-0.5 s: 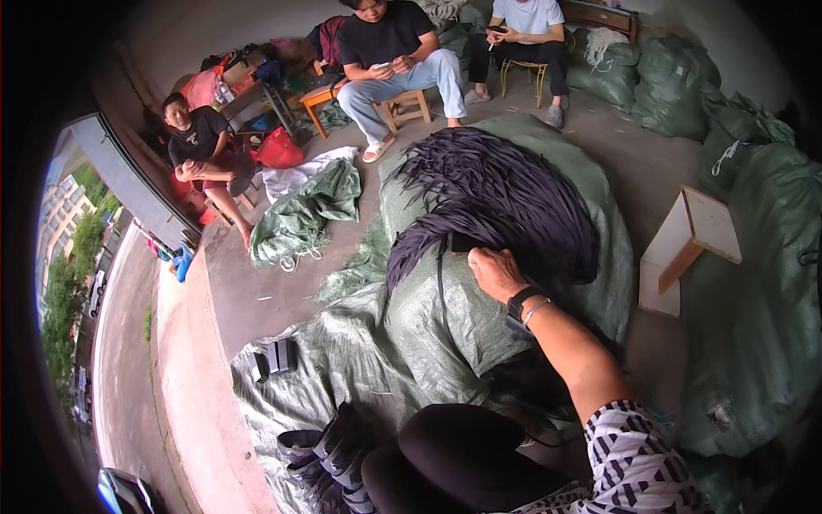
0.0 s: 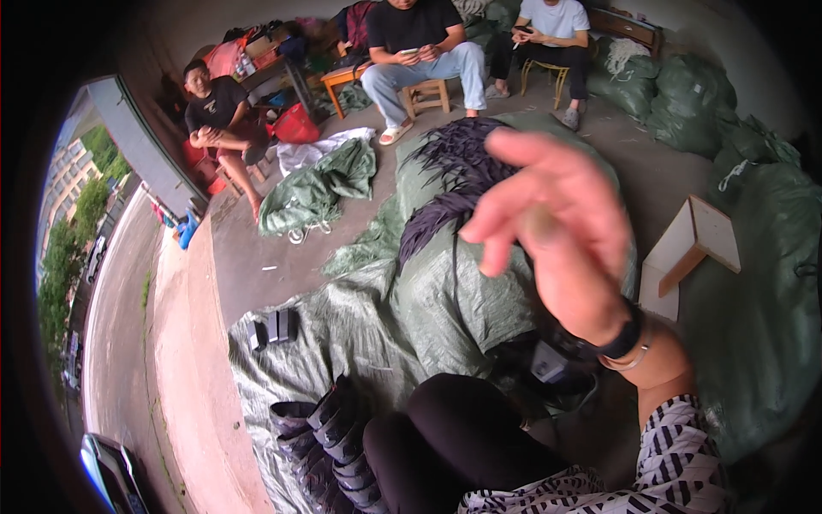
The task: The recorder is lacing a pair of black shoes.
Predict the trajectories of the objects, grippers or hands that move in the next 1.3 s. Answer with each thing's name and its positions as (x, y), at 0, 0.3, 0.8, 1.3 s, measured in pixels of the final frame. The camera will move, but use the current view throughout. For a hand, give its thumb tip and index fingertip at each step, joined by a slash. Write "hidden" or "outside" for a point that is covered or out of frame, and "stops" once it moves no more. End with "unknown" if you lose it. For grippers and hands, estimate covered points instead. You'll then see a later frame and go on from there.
right hand: (524, 227)/(492, 142) outside/(615, 488) unknown

